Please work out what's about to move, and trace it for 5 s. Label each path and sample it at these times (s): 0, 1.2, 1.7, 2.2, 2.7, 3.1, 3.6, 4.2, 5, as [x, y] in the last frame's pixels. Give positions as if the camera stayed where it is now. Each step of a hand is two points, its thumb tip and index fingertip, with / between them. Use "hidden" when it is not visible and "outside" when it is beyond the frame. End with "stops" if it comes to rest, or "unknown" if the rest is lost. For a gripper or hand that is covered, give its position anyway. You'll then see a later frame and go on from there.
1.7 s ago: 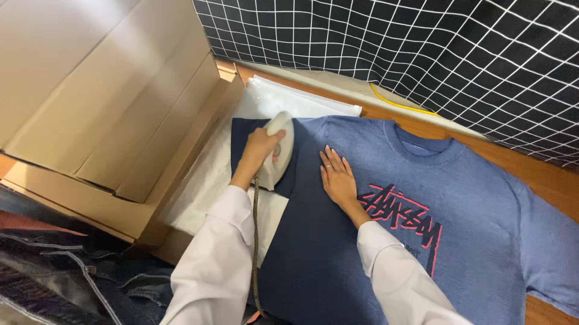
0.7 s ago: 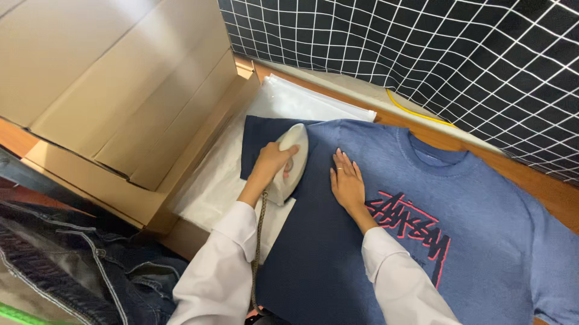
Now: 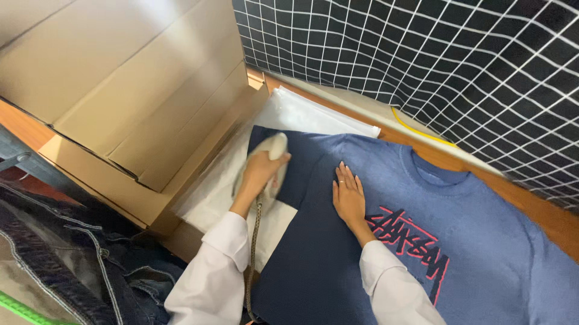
white clothes iron: [265, 169] [298, 178] [297, 182] [282, 179] [277, 173] [255, 169] [303, 180] [287, 172] [283, 181]
left hand: [288, 156]/[275, 160] [310, 160]/[299, 162] [307, 168]/[297, 168] [288, 166]/[281, 168] [283, 160]/[275, 160] [263, 154]/[253, 155] [319, 164]/[307, 164] [296, 156]/[284, 156] [297, 165]/[284, 168]
right hand: [334, 182]/[336, 169] [337, 184]/[340, 181] stops

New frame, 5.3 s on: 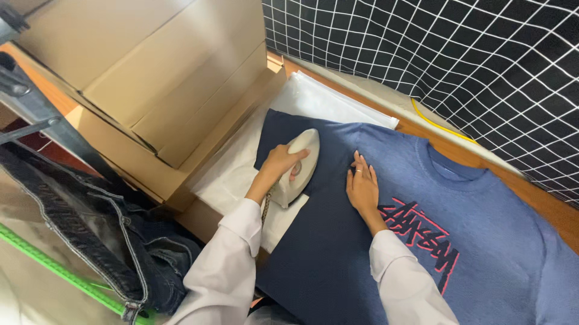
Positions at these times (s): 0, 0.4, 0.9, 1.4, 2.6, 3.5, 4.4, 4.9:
white clothes iron: [297, 168] [289, 163] [266, 152] [332, 198] [299, 292] [303, 310] outside outside
left hand: [308, 153]/[294, 152] [297, 147]/[286, 151] [279, 131]/[271, 135] [353, 183]/[333, 183] [321, 290]/[316, 282] [297, 254]/[300, 238] [312, 263]/[315, 250] [371, 313]/[361, 284]
right hand: [350, 172]/[353, 168] [349, 172]/[352, 169] [350, 172]/[352, 170] [367, 192]/[367, 189] [310, 263]/[304, 259] [308, 292]/[311, 292] outside outside

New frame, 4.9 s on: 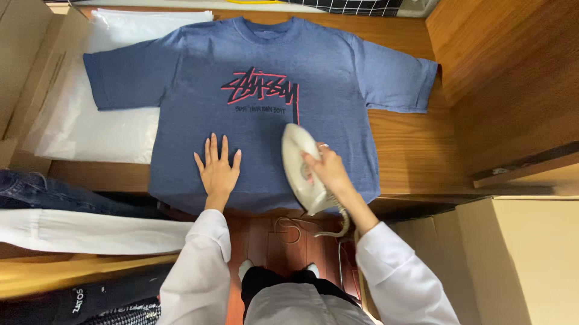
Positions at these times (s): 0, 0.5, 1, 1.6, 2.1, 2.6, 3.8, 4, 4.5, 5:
white clothes iron: [306, 169] [383, 169] [318, 180] [365, 186] [363, 167] [257, 122] [279, 83] [302, 75] [316, 65] [313, 48]
left hand: [239, 151]/[226, 139] [243, 152]/[229, 140] [253, 155]/[238, 141] [254, 155]/[239, 142] [249, 143]/[237, 131] [237, 102]/[232, 90] [257, 72]/[252, 62] [256, 71]/[250, 61] [263, 68]/[257, 56] [272, 59]/[266, 48]
right hand: [303, 154]/[312, 148] [387, 150]/[398, 150] [312, 166]/[317, 157] [364, 173]/[368, 166] [361, 144]/[366, 144] [246, 104]/[254, 103] [274, 64]/[279, 72] [299, 56]/[303, 63] [316, 41]/[317, 53] [309, 25]/[315, 35]

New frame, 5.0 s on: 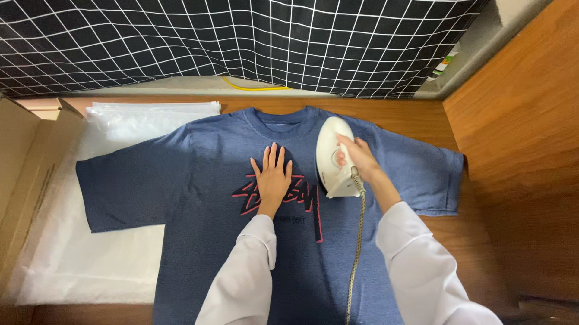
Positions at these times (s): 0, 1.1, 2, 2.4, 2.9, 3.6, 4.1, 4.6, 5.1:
white clothes iron: [337, 158] [366, 234] [437, 203] [417, 179] [441, 180] [460, 187] [429, 185] [470, 190] [467, 220]
left hand: [290, 162]/[283, 149] [279, 189]/[276, 176] [375, 171]/[367, 159] [376, 171]/[370, 157] [375, 171]/[369, 157] [375, 172]/[367, 159] [388, 167]/[385, 155] [388, 168]/[383, 156] [365, 186]/[366, 177]
right hand: [334, 137]/[338, 143] [371, 209]/[372, 216] [427, 182]/[427, 186] [408, 160]/[409, 165] [434, 162]/[434, 166] [451, 166]/[452, 170] [422, 167]/[421, 167] [463, 170]/[462, 174] [468, 219]/[468, 209]

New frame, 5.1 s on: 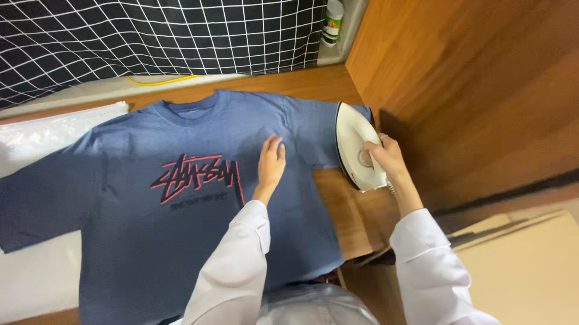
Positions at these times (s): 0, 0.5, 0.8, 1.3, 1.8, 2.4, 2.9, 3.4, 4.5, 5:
white clothes iron: [360, 151] [379, 194] [395, 196] [405, 210] stops
blue printed T-shirt: [201, 200] [201, 200] [201, 200] [201, 200] [206, 206] [207, 202] [204, 203] [211, 196] [210, 186] [207, 175]
left hand: [281, 146]/[281, 138] [255, 188]/[261, 183] [232, 209]/[237, 201] [195, 285]/[201, 276] [133, 313]/[126, 305] [97, 315]/[80, 318] [72, 314]/[68, 318] [54, 221]/[50, 225] [187, 180]/[181, 167] [187, 166]/[183, 153]
right hand: [364, 151]/[367, 144] [388, 201]/[390, 207] [405, 206]/[412, 212] [403, 228]/[416, 227] [338, 256]/[344, 246] [334, 242]/[344, 238] [351, 225]/[355, 225] [327, 160]/[334, 160] [239, 179]/[246, 158] [237, 166]/[246, 147]

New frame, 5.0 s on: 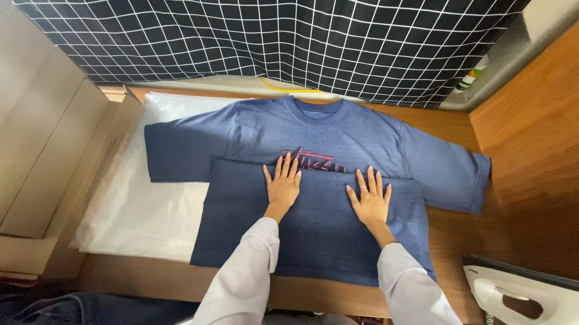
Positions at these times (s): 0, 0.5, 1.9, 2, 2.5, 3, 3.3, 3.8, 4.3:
white clothes iron: [520, 296] [520, 296] [520, 296] [520, 296] [543, 299] [510, 300] [414, 265] [321, 230] [358, 221]
left hand: [299, 173]/[296, 159] [313, 189]/[310, 173] [319, 241]/[315, 222] [315, 239]/[313, 225] [308, 243]/[307, 239] [309, 251]/[304, 242] [291, 223]/[293, 221] [298, 192]/[296, 179] [300, 192]/[298, 176]
right hand: [347, 188]/[358, 171] [329, 194]/[335, 177] [406, 260]/[409, 247] [450, 279]/[451, 266] [542, 323]/outside [551, 303]/[539, 297] [431, 257]/[431, 254] [312, 208]/[314, 210] [354, 195]/[354, 201]

